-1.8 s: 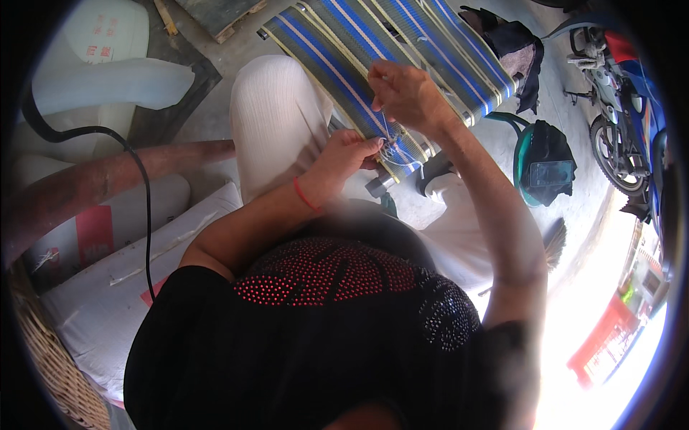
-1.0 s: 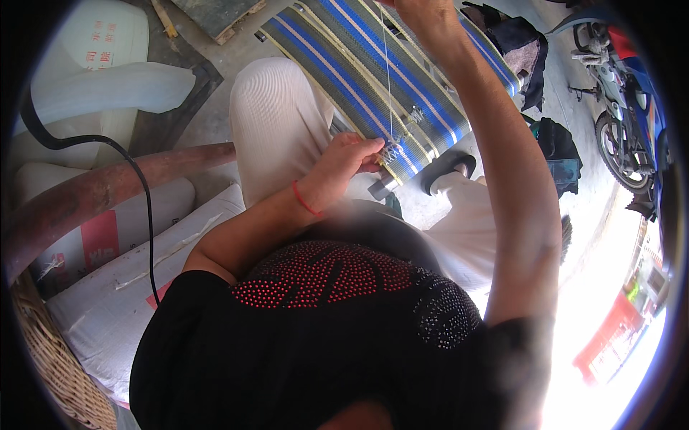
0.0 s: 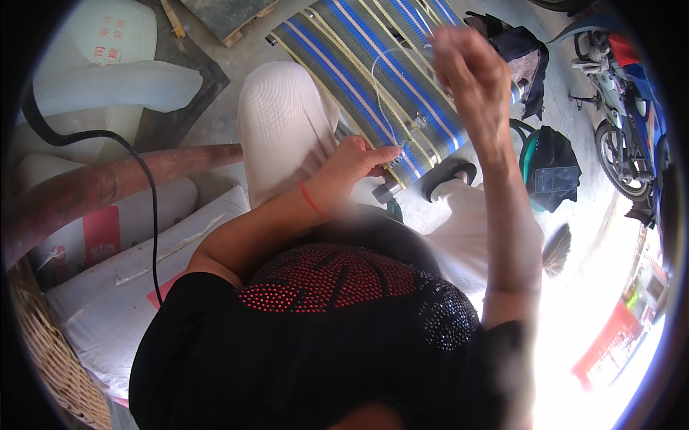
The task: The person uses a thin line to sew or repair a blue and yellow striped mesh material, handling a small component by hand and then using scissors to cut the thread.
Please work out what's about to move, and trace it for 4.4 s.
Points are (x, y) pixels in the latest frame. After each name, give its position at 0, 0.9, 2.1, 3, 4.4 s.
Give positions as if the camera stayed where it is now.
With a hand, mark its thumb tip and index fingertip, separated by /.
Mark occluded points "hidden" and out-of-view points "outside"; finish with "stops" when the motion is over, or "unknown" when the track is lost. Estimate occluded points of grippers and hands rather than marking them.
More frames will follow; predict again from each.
needle with white thread: (375, 73) (397, 138) (392, 127) (388, 123) (396, 156)
left hand: (400, 149)/(403, 150) (394, 146)/(399, 143) (395, 138)/(400, 142) (396, 139)/(401, 150) (385, 140)/(396, 148)
right hand: (436, 43)/(429, 43) (428, 173)/(426, 165) (421, 165)/(420, 162) (418, 154)/(420, 154) (400, 194)/(397, 189)

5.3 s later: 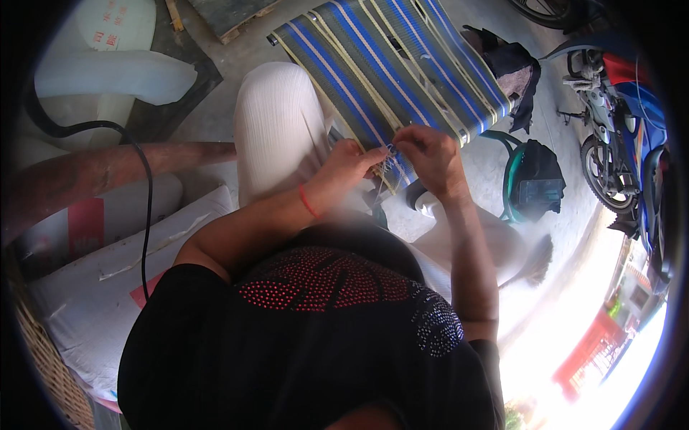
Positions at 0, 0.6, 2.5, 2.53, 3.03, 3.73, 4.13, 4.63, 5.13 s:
needle with white thread: (390, 156) (396, 167) (391, 121) (390, 116) (379, 94) (374, 86) (398, 139) (393, 142) (389, 140)
right hand: (401, 142)/(400, 138) (414, 154)/(410, 156) (387, 58)/(382, 63) (386, 52)/(381, 56) (379, 6)/(374, 3) outside (423, 171)/(422, 164) (418, 177)/(419, 169) (413, 170)/(415, 168)

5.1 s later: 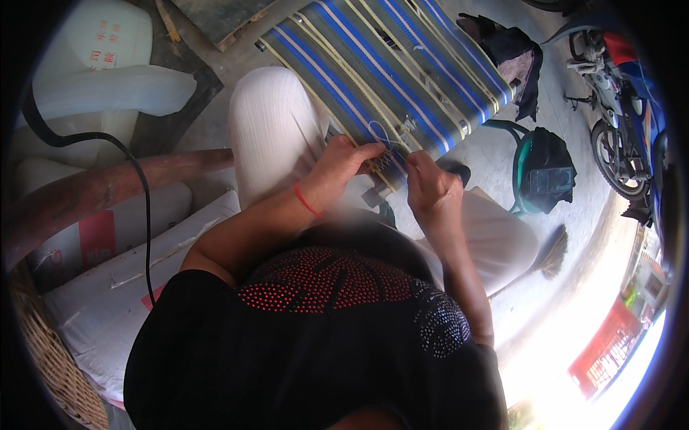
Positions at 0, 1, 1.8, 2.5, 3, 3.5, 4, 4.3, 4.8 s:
needle with white thread: (385, 137) (383, 132) (386, 136) (377, 136) (383, 116) (377, 90) (371, 85) (369, 86) (386, 100)
left hand: (380, 144)/(386, 142) (391, 142)/(395, 138) (388, 143)/(393, 142) (388, 144)/(391, 137) (381, 131)/(384, 128) (384, 142)/(392, 134) (384, 143)/(393, 136) (383, 142)/(391, 136) (389, 134)/(390, 128)
right hand: (413, 166)/(415, 164) (408, 163)/(410, 157) (409, 152)/(416, 144) (395, 125)/(399, 127) (378, 54)/(372, 59) (364, 15)/(355, 20) outside/(346, 1) outside (416, 91)/(410, 88)

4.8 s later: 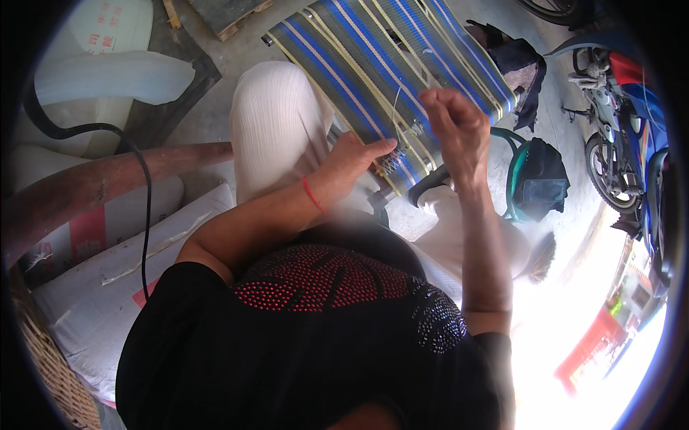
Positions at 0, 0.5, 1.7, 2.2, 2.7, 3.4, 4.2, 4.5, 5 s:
needle with white thread: (395, 105) (397, 149) (393, 142) (394, 139) (392, 141) (394, 142) (396, 131) (400, 116) (394, 105)
right hand: (426, 99)/(420, 95) (423, 171)/(422, 164) (417, 174)/(416, 168) (415, 173)/(416, 165) (417, 165)/(424, 163) (413, 128)/(411, 127) (406, 77)/(400, 81) (414, 54)/(408, 53) (406, 35)/(403, 35)

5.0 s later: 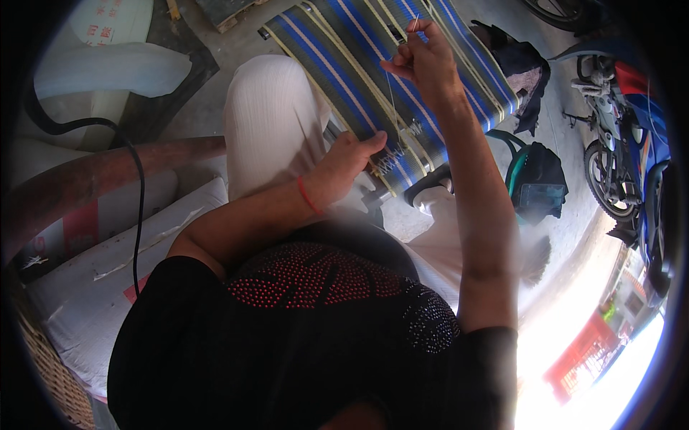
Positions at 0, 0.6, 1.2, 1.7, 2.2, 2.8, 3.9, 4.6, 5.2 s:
needle with white thread: (393, 103) (410, 112) (412, 148) (410, 147) (410, 147) (408, 147) (409, 142) (409, 145) (396, 152)
right hand: (408, 33)/(405, 32) (442, 114)/(437, 111) (426, 175)/(426, 167) (426, 175)/(422, 169) (425, 177)/(420, 171) (419, 171)/(418, 163) (416, 163)/(419, 161) (422, 155)/(424, 153) (403, 111)/(405, 109)

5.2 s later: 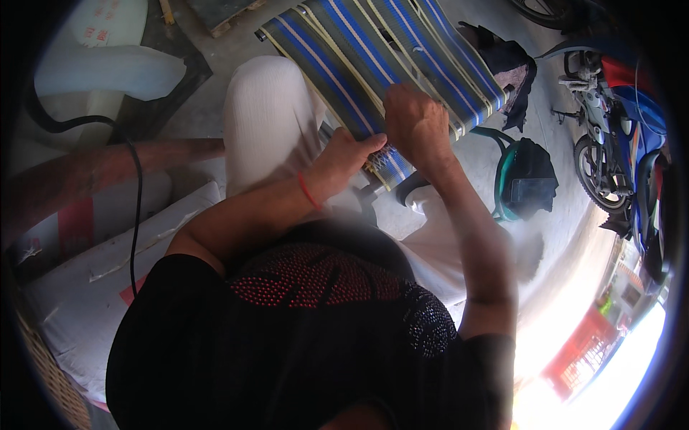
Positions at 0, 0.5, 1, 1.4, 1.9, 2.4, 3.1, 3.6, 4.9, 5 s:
needle with white thread: (388, 148) (390, 121) (382, 114) (373, 110) (415, 170) (408, 185) (396, 157) stops
left hand: (384, 138)/(385, 132) (383, 138)/(382, 127) (384, 139)/(370, 110) (384, 138)/(382, 129) (386, 129)/(389, 128) (381, 129)/(382, 117) (386, 141)/(388, 129) stops
right hand: (393, 109)/(395, 107) (385, 65)/(378, 73) (362, 54)/(357, 49) (341, 47)/(336, 45) (432, 187)/(432, 186) (423, 217)/(421, 215) (412, 173)/(408, 166) (409, 180)/(405, 173) (406, 169)/(411, 171) (407, 169)/(413, 171)

